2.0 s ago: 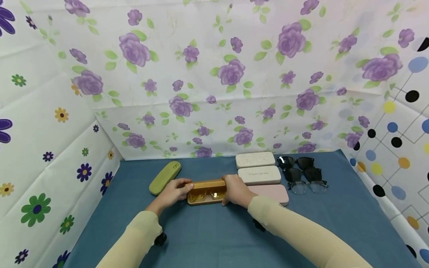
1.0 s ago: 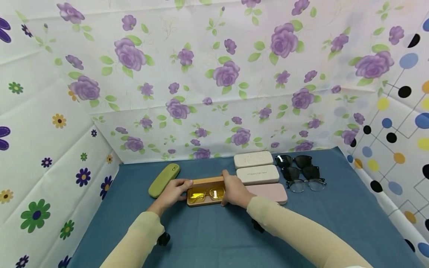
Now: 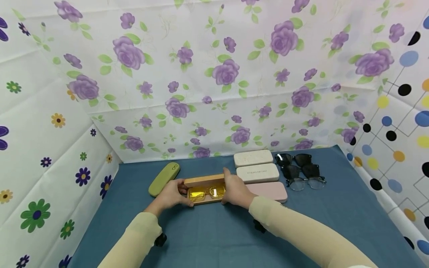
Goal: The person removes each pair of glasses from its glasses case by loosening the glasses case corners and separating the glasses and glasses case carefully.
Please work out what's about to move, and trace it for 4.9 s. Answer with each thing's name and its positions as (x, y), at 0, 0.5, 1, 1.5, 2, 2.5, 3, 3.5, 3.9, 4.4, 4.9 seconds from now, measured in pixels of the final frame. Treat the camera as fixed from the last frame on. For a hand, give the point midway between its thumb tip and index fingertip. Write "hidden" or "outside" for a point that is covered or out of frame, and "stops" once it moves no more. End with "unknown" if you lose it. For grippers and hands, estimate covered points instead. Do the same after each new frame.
yellow-tinted glasses: (206, 194) (206, 194) (206, 194) (205, 194) (205, 194) (206, 194) (206, 195) (206, 195) (207, 195) (213, 194) (246, 187)
right hand: (220, 182) (222, 188) (209, 192) (209, 193) (209, 191) (209, 192) (211, 191) (212, 193) (213, 194) (220, 191) (249, 187)

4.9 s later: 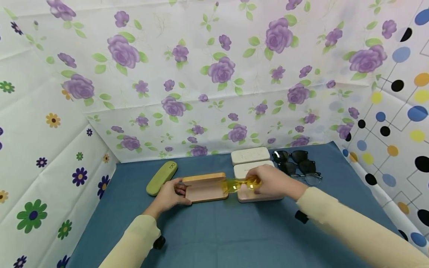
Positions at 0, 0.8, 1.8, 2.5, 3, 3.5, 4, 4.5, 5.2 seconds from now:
yellow-tinted glasses: (243, 184) (309, 184) stops
left hand: (187, 187) (187, 187) (187, 187) (187, 187) (187, 187) (187, 187) (188, 185) (186, 171) (188, 174)
right hand: (246, 184) (313, 187) (311, 185) (311, 183) (310, 182) (279, 172) (231, 164) (216, 164) (215, 170)

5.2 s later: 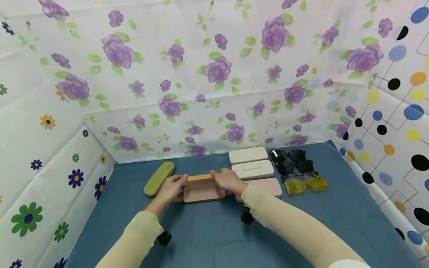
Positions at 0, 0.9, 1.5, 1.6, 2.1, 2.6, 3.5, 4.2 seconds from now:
right hand: (213, 170) (212, 173) (212, 174) (212, 174) (212, 176) (212, 176) (210, 178) (211, 179)

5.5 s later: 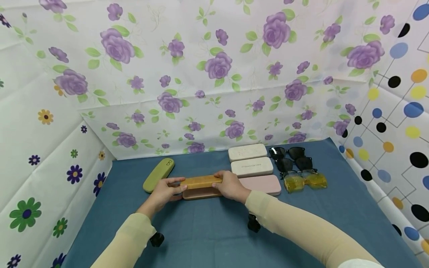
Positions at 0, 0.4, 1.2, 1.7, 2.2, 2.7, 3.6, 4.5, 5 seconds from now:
orange glasses case: (202, 188) (201, 188) (200, 188) (200, 174) (203, 159) (203, 158) (204, 158) stops
left hand: (185, 181) (185, 186) (188, 187) (188, 173) (191, 159) (192, 159) (192, 158) (178, 150) (162, 173)
right hand: (210, 178) (211, 183) (214, 185) (214, 172) (217, 157) (216, 156) (216, 158) (212, 148) (192, 160)

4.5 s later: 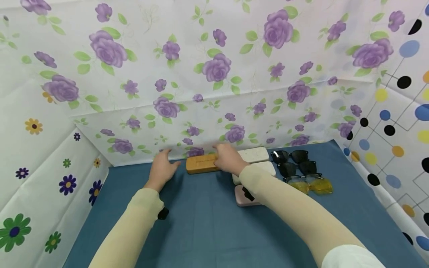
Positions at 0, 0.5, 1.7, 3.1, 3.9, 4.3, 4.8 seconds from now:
green glasses case: (157, 180) (158, 179) (161, 185) (207, 191) stops
left hand: (176, 155) (160, 180) (157, 186) (199, 190) stops
right hand: (211, 153) (191, 166) (168, 181) (216, 189) stops

